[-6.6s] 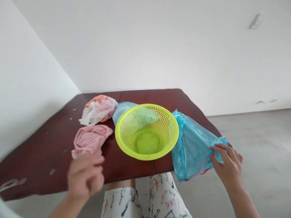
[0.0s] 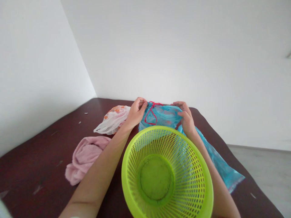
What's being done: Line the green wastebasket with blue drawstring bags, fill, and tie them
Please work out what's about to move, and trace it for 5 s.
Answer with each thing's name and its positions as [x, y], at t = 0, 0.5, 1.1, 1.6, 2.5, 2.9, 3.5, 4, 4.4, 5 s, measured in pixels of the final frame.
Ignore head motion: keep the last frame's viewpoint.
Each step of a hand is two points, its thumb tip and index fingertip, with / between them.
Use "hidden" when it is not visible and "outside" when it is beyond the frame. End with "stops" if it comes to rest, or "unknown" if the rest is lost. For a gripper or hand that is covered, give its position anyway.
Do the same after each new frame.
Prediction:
filled blue bag with red drawstring: [160, 118] [162, 121] [162, 121] [162, 122] [165, 119] [167, 119] [164, 122] [163, 122] [162, 120] [153, 116]
left hand: [148, 102]/[147, 104] [151, 111]/[156, 114] [147, 100]/[144, 101] [158, 112]/[154, 113] [137, 97]/[142, 114] [141, 102]/[139, 102] [154, 107]/[153, 114] [158, 110]/[154, 114] [158, 110]/[156, 113] [146, 98]/[145, 96]
right hand: [176, 110]/[174, 106] [167, 115]/[168, 116] [174, 110]/[176, 113] [166, 118]/[168, 116] [188, 107]/[191, 107] unknown

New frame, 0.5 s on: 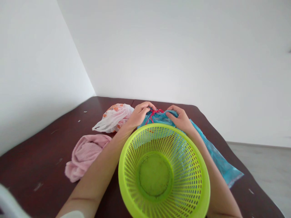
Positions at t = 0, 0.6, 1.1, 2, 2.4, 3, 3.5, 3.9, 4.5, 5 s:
filled blue bag with red drawstring: [160, 119] [160, 118] [160, 120] [164, 117] [165, 117] [162, 119] [162, 119] [160, 118] [151, 114] [152, 114]
left hand: [149, 109]/[155, 112] [145, 98]/[142, 99] [156, 110]/[152, 111] [133, 95]/[140, 111] [139, 100]/[137, 100] [152, 105]/[152, 112] [156, 108]/[152, 112] [157, 108]/[154, 110] [143, 96]/[143, 94] [141, 96]/[139, 91]
right hand: [165, 113]/[166, 114] [173, 107]/[174, 110] [164, 115]/[166, 114] [187, 104]/[190, 105] unknown

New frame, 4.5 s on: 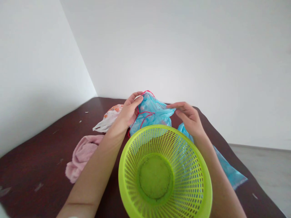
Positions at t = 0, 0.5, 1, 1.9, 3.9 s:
filled blue bag with red drawstring: [152, 115] [153, 114] [156, 114] [165, 115] [161, 119]
left hand: [144, 96]/[144, 95] [142, 97]/[140, 92] [143, 98]/[141, 94] [150, 109]/[152, 99] [151, 115]/[151, 109]
right hand: [176, 110]/[171, 106] [170, 116]/[176, 127] [175, 112]/[177, 118] [180, 109]/[181, 110] [172, 123]/[169, 117]

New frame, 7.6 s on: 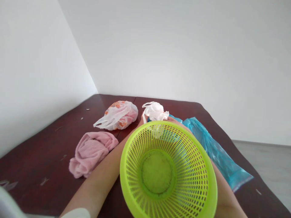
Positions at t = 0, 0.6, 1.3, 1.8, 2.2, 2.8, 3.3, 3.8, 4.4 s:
small crumpled white and orange plastic bag: [155, 113] [176, 100] [171, 104] [169, 115] [159, 106] [166, 120] [176, 120] [169, 114] [171, 117]
right hand: [161, 117]/[158, 113] [175, 105]/[174, 103] [173, 117]/[173, 102] [175, 127]/[170, 105] [174, 123]/[168, 115] [170, 136]/[167, 98] [178, 128]/[173, 120] [176, 123]/[169, 107] [175, 125]/[165, 110]

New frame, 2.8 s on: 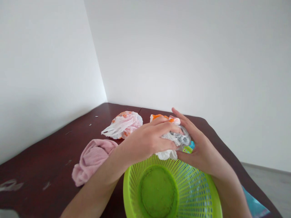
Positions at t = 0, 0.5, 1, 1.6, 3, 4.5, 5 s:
small crumpled white and orange plastic bag: [170, 134] [180, 136] [174, 129] [177, 134] [176, 130] [152, 110] [152, 119]
left hand: [176, 145]/[178, 147] [183, 166]/[196, 143] [163, 139]/[185, 128] [166, 145]/[176, 148] [168, 140]/[182, 120] [150, 115]/[148, 104] unknown
right hand: [173, 150]/[172, 115] [181, 143]/[177, 135] [179, 138]/[173, 123] [178, 140]/[169, 126] [170, 134]/[170, 125] [195, 120]/[194, 123] [218, 117]/[208, 122]

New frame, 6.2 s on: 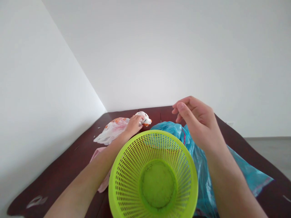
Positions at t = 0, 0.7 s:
right hand: [177, 101]/[174, 111] [168, 113]/[171, 113]

